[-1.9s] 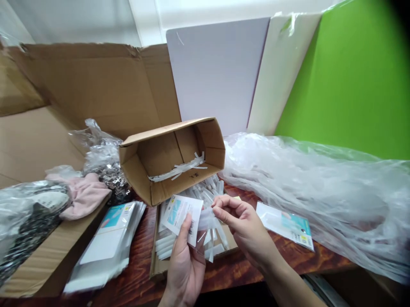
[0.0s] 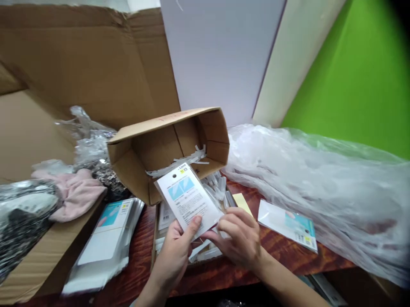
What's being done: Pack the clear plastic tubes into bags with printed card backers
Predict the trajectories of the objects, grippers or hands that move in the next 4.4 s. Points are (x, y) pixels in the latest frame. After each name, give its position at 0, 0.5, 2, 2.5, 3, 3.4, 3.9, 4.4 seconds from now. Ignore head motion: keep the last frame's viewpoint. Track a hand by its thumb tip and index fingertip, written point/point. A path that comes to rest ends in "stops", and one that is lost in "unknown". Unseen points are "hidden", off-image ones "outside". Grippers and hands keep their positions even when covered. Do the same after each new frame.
clear bag with printed card backer: (188, 200) (192, 207) (207, 247) (211, 220) (224, 211) (209, 219) (201, 197) (206, 197)
left hand: (201, 216)/(201, 209) (208, 219)/(207, 209) (199, 217)/(199, 213) (194, 214)/(193, 210) (184, 231)/(173, 209) (194, 239)/(196, 236) (186, 228)/(184, 227) (190, 216)/(185, 226)
right hand: (206, 234)/(211, 226) (215, 222)/(196, 217) (214, 240)/(207, 237) (222, 206)/(216, 201) (244, 227)/(241, 222) (231, 241)/(226, 235) (225, 226)/(227, 228) (218, 218)/(229, 197)

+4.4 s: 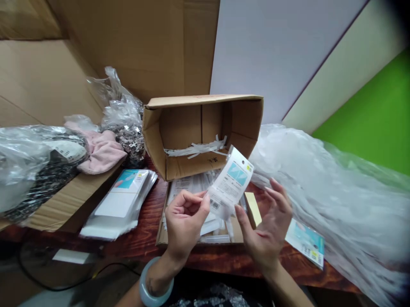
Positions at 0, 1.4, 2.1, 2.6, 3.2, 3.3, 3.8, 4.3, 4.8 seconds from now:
clear bag with printed card backer: (229, 183) (220, 207) (220, 204) (218, 196) (221, 196) (221, 189) (226, 179) (229, 176) (215, 188)
left hand: (210, 197)/(203, 205) (213, 203)/(217, 199) (210, 200)/(215, 197) (209, 195)/(213, 189) (205, 194)/(209, 194) (204, 195)/(208, 193) (206, 203)/(210, 197) (209, 203)/(212, 198) (197, 191)/(201, 190)
right hand: (236, 207)/(256, 189) (228, 196)/(225, 199) (225, 195)/(223, 199) (230, 194)/(232, 185) (220, 202)/(226, 190) (218, 209)/(223, 190) (208, 204)/(210, 202) (209, 203)/(213, 207) (238, 189)/(238, 189)

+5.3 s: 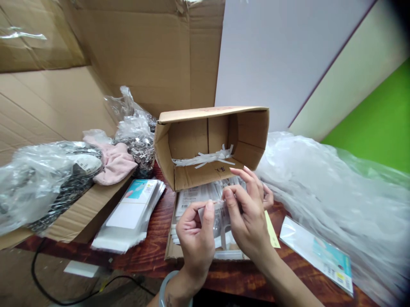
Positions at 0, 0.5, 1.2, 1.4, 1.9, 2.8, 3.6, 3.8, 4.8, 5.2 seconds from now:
clear bag with printed card backer: (219, 213) (216, 208) (217, 198) (213, 197) (198, 195) (201, 220) (198, 222) (201, 221) (319, 247) (319, 247)
left hand: (211, 204)/(214, 207) (212, 197)/(208, 190) (209, 195)/(199, 185) (202, 194)/(197, 189) (189, 196)/(183, 188) (204, 234)/(200, 198) (208, 221)/(206, 209) (210, 221)/(207, 208) (213, 229)/(209, 226) (205, 214)/(199, 219)
right hand: (230, 194)/(224, 198) (220, 192)/(220, 193) (215, 231)/(218, 207) (223, 216)/(218, 213) (226, 150)/(225, 145) (217, 210)/(211, 208) (215, 207)/(214, 211) (216, 205)/(217, 210) (232, 211)/(231, 208) (243, 216)/(247, 217)

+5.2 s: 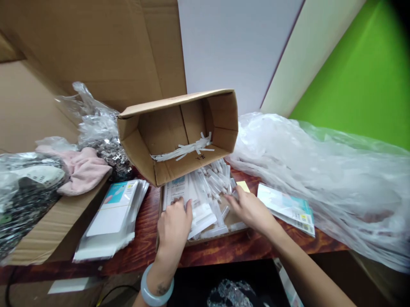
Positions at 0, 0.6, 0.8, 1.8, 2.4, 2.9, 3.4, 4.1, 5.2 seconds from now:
clear bag with printed card backer: (197, 201) (189, 194) (201, 204) (181, 181) (181, 187) (173, 191) (157, 189) (167, 187) (169, 189)
pair of clear plastic tubes: hidden (236, 210) (257, 198) (231, 188) (233, 185) (222, 198) (193, 197) (204, 203) (206, 204)
left hand: (191, 203)/(187, 209) (193, 201)/(178, 190) (194, 204)/(191, 196) (186, 190)/(178, 179) (199, 194)/(195, 184) (202, 194)/(199, 186) (181, 190)/(177, 181) (192, 192)/(182, 181) (194, 196)/(184, 183)
right hand: (227, 196)/(231, 197) (243, 216)/(235, 202) (236, 202)/(228, 199) (232, 174)/(247, 165) (241, 168)/(238, 170) (229, 190)/(218, 180) (259, 203)/(254, 195) (258, 207)/(256, 209) (261, 208)/(257, 207)

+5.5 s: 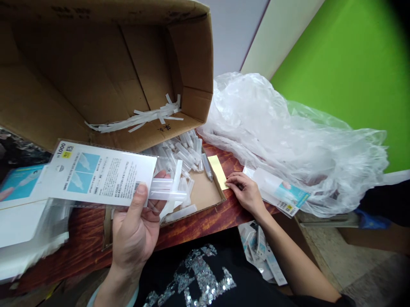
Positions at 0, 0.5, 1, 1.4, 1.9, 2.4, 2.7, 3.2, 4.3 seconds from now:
clear bag with printed card backer: (102, 175) (104, 174) (107, 174) (108, 174) (157, 173) (160, 172) (158, 174) (160, 177) (164, 174)
pair of clear plastic tubes: (166, 190) (167, 190) (169, 190) (170, 190) (194, 195) (190, 196) (188, 196) (190, 197) (189, 214)
left hand: (147, 182)/(132, 163) (149, 182)/(135, 163) (151, 181)/(135, 163) (151, 181)/(139, 165) (178, 182)/(176, 171) (173, 179)/(179, 170) (172, 179)/(179, 171) (174, 181)/(179, 171) (181, 187)/(183, 179)
right hand: (228, 182)/(225, 183) (228, 183)/(226, 183) (228, 183)/(226, 184) (226, 182)/(226, 183) (242, 173)/(241, 178) (197, 184)/(200, 187) (198, 186)/(201, 191) (197, 188)/(202, 190) (202, 231)/(188, 199)

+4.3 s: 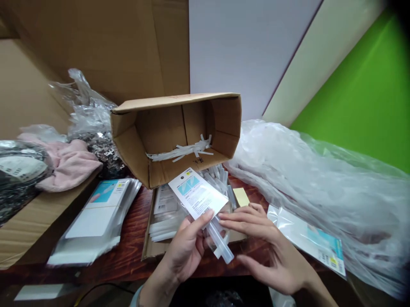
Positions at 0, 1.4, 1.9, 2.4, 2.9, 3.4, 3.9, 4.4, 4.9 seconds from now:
clear bag with printed card backer: (199, 197) (218, 217) (215, 246) (207, 216) (212, 203) (210, 182) (207, 209) (205, 216) (202, 218)
left hand: (214, 211)/(213, 204) (214, 216)/(215, 212) (211, 206)/(213, 219) (198, 205)/(198, 198) (189, 207)/(193, 202) (193, 201)/(179, 204) (201, 209)/(188, 196) (198, 210)/(203, 205) (192, 210)/(202, 212)
right hand: (231, 257)/(221, 222) (246, 183)/(224, 187) (225, 213)/(215, 220) (234, 197)/(226, 193) (232, 207)/(228, 204) (221, 204)/(233, 196) (214, 202)/(212, 202) (214, 202)/(211, 201) (211, 204)/(209, 205)

